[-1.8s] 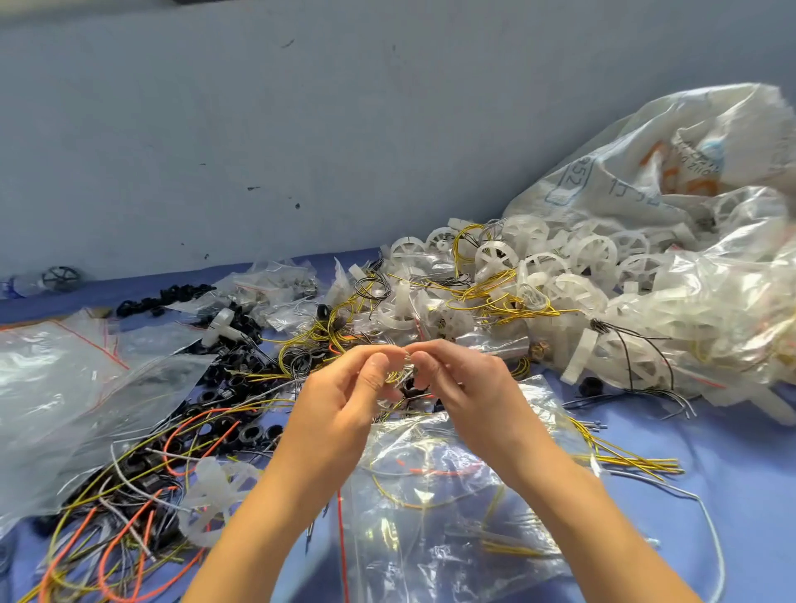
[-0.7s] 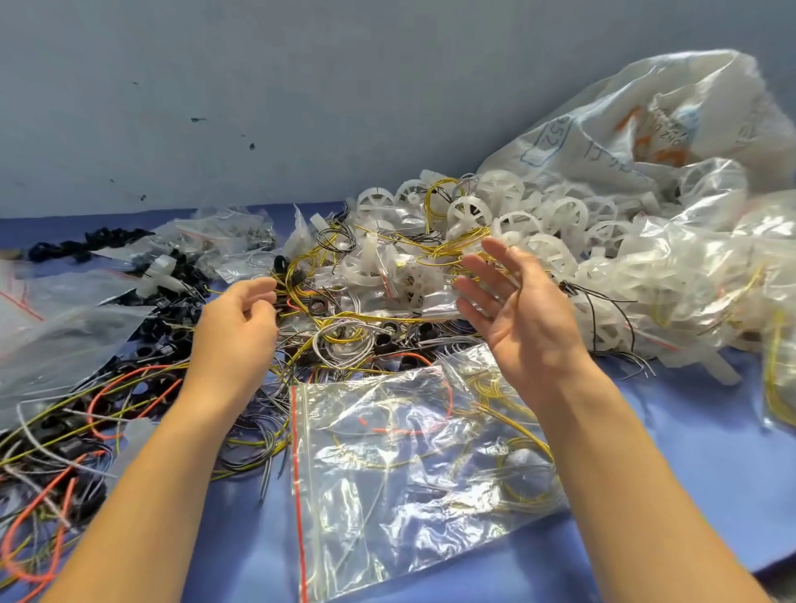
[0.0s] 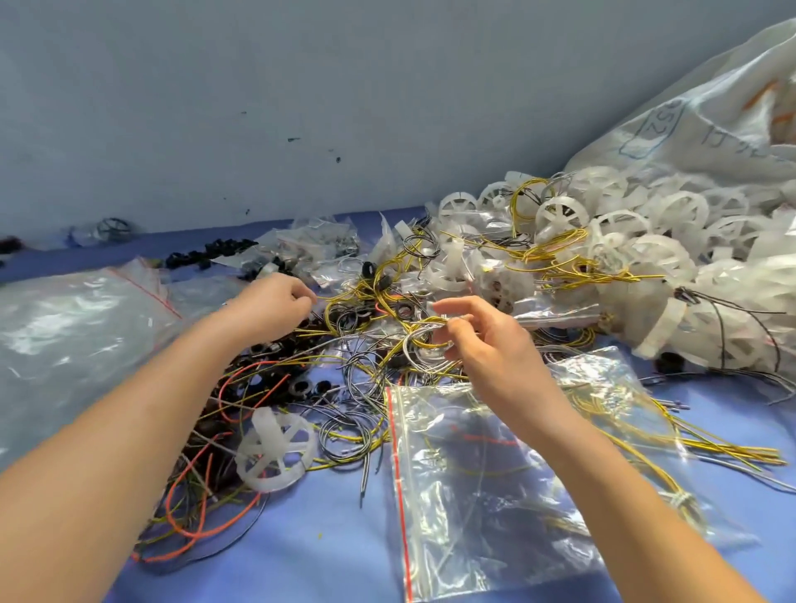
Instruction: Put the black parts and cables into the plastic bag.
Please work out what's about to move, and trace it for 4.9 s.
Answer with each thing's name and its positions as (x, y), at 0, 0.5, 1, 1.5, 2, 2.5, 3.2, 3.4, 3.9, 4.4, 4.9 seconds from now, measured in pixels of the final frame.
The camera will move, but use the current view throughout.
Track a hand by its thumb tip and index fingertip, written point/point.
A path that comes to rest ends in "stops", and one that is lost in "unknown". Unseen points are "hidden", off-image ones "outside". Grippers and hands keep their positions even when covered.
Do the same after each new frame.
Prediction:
coiled black cable bundle: hidden hidden hidden hidden hidden hidden (520, 275) (491, 243) (436, 313) (421, 317) (390, 292)
left hand: (308, 299)/(318, 304) (250, 360)/(262, 368) (405, 344)/(410, 349) (504, 321)/(506, 324) (548, 318)/(551, 315) (541, 335)/(543, 327) (498, 259)/(516, 261) (424, 206)/(439, 188) (421, 317)/(415, 284) (384, 320)/(379, 336) (323, 284)/(352, 306)
right hand: (453, 319)/(429, 310) (420, 330)/(395, 318) (498, 377)/(482, 370) (553, 384)/(526, 384) (613, 360)/(581, 349) (629, 353)/(589, 341) (547, 289)/(528, 273) (528, 245)/(514, 214) (457, 298)/(432, 295) (470, 314)/(449, 299) (468, 337)/(454, 331)

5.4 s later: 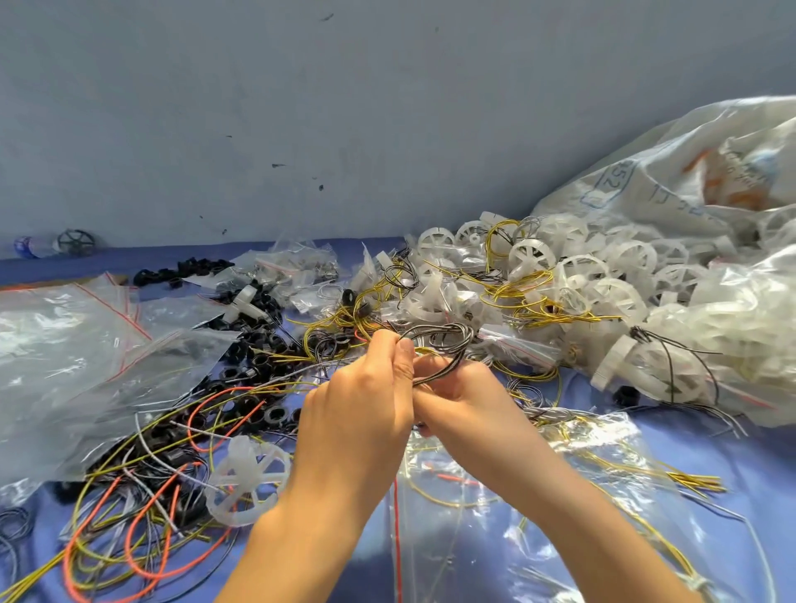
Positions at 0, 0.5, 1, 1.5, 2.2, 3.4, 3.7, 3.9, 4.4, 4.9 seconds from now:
large clear zip bag with red seal: (529, 516) (529, 516) (529, 516) (529, 516) (558, 527) (575, 534) (564, 531) (558, 524) (549, 537) (550, 540)
coiled black cable bundle: (435, 348) (422, 356) (437, 363) (323, 486) (416, 519) hidden hidden hidden (597, 538) (597, 538)
left hand: (406, 343)/(401, 373) (408, 358)/(389, 388) (413, 391)/(420, 417) (311, 457)/(297, 508) (408, 495)/(381, 524) unknown
right hand: (399, 393)/(403, 413) (426, 358)/(415, 364) (455, 349)/(433, 363) (438, 453)/(377, 454) (445, 448)/(420, 457) (436, 451)/(412, 458) (452, 421)/(420, 414) (450, 422)/(419, 414) (427, 429)/(404, 427) (391, 488)/(342, 484)

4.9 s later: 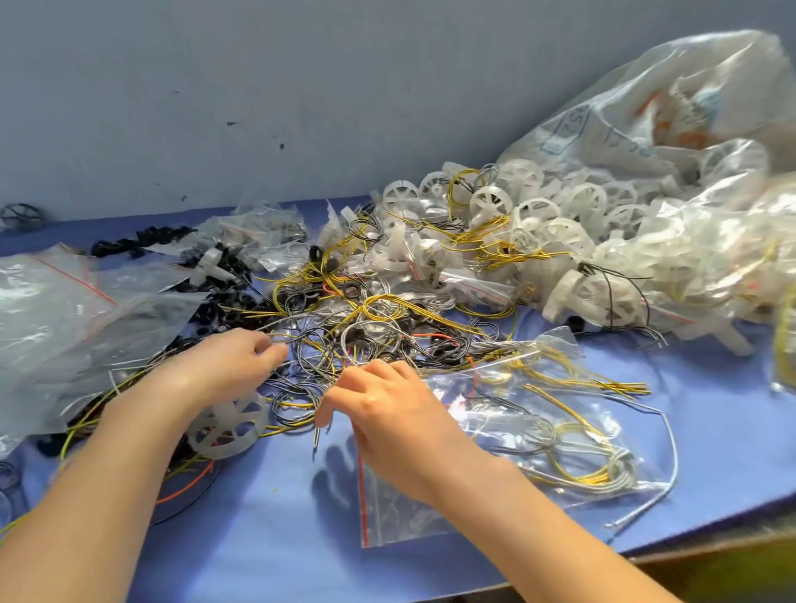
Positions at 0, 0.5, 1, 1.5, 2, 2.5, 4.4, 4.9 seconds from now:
large clear zip bag with red seal: (498, 441) (502, 432) (511, 421) (505, 425) (499, 434) (510, 419) (476, 429) (460, 433)
white plastic spoked wheel: (228, 423) (228, 423) (228, 423) (238, 395) (247, 373) (396, 394) hidden hidden
left hand: (286, 346)/(274, 361) (258, 303)/(270, 289) (410, 411)/(426, 417) (286, 354)/(323, 356) (215, 351)/(225, 355) (362, 394)/(385, 390) (381, 380)/(398, 375) (300, 307)/(319, 311)
right hand: (358, 413)/(313, 413) (387, 390)/(374, 405) (398, 366)/(383, 371) (399, 370)/(368, 381) (371, 412)/(354, 424) (411, 347)/(398, 353) (405, 335)/(374, 322) (410, 306)/(381, 297)

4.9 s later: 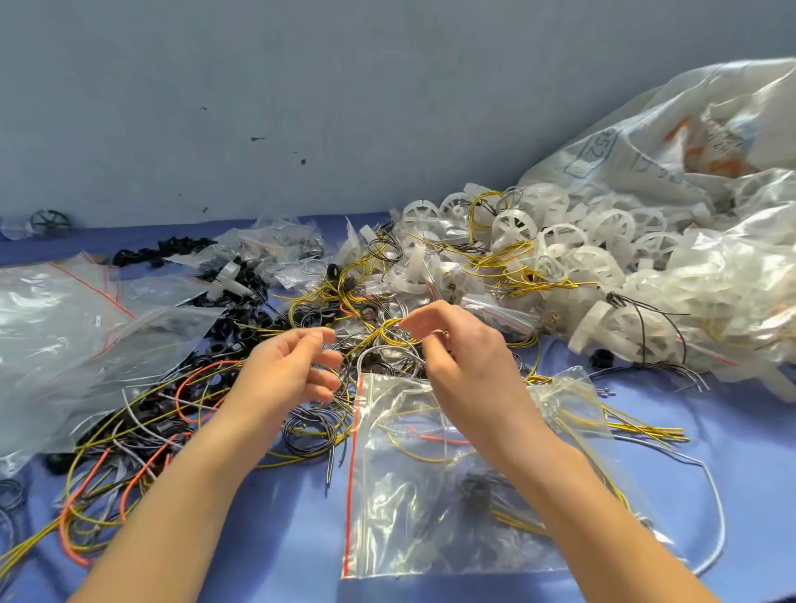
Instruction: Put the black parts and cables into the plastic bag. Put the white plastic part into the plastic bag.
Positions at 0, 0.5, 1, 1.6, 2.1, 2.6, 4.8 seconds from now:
white plastic spoked wheel: (596, 328) (596, 328) (612, 328) (520, 271) (370, 313) (293, 392) hidden
left hand: (318, 331)/(336, 336) (371, 290)/(388, 292) (411, 272)/(426, 272) (390, 269)/(409, 266) (344, 336)/(363, 317) (283, 401)/(304, 394) (400, 404)/(412, 404)
right hand: (433, 337)/(402, 326) (512, 310)/(487, 312) (582, 324)/(583, 304) (547, 256)/(545, 220) (398, 311)/(389, 290) (370, 401)/(339, 419) (417, 340)/(400, 338)

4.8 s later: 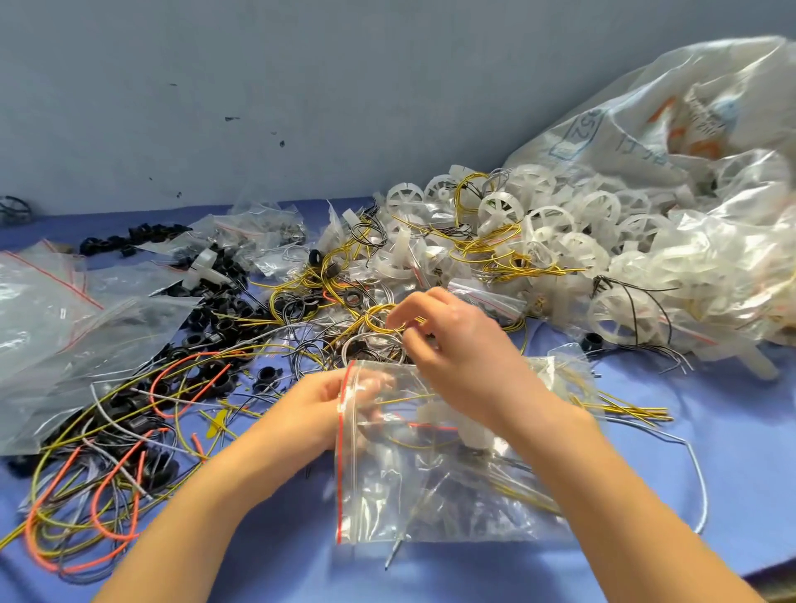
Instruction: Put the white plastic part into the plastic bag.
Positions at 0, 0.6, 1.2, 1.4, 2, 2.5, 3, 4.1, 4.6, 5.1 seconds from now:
small clear bag of metal hardware: (488, 300) (480, 300) (400, 278) (396, 240) (349, 241) (352, 249) (346, 274) (355, 279) (368, 286) (387, 293)
left hand: (387, 392)/(399, 391) (326, 306)/(347, 308) (404, 284)/(421, 287) (390, 243)/(405, 256) (358, 273)/(380, 273) (360, 294)/(381, 287) (364, 293)/(380, 302) (359, 292)/(375, 297) (368, 292)/(376, 290) (362, 296)/(373, 294)
right hand: (403, 326)/(385, 324) (492, 300)/(475, 289) (419, 206)/(418, 155) (419, 244)/(396, 235) (386, 253)/(368, 262) (371, 304)/(361, 288) (369, 318)/(364, 297) (372, 316)/(374, 280) (378, 305)/(372, 281) (383, 304)/(382, 274)

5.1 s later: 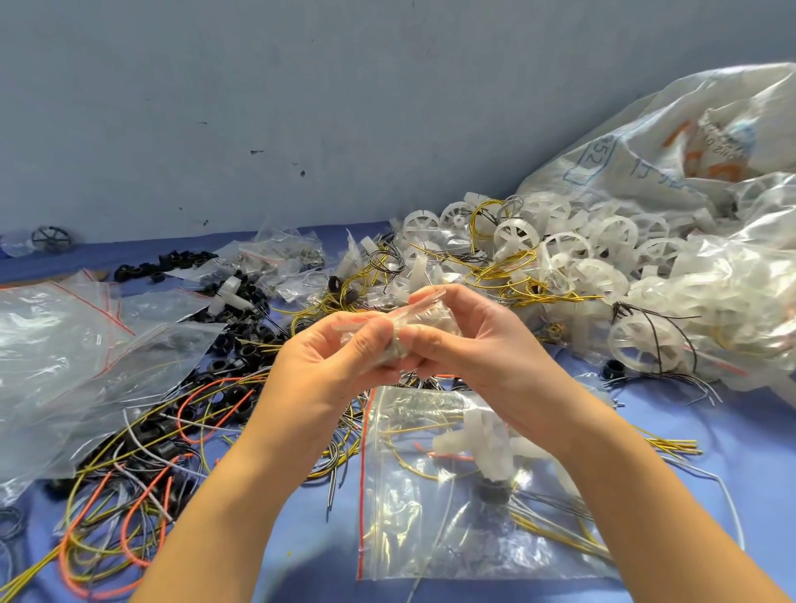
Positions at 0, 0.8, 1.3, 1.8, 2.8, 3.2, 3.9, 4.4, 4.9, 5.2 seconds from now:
large clear zip bag with red seal: (491, 485) (501, 487) (517, 484) (494, 485) (488, 487) (488, 487) (505, 487) (479, 421) (393, 393) (393, 400)
small clear bag of metal hardware: (408, 329) (341, 465) (423, 492) (509, 520) (509, 520) (509, 520) (509, 520) hidden hidden hidden
left hand: (383, 329)/(393, 326) (318, 458)/(337, 452) unknown
right hand: (403, 337)/(401, 307) (375, 420)/(353, 439) (396, 412)/(369, 429) (456, 323)/(418, 321) (433, 336)/(416, 342) (474, 299)/(454, 307) (355, 389)/(380, 402) (404, 286)/(395, 287) (537, 173)/(522, 176) (563, 240)/(462, 238)

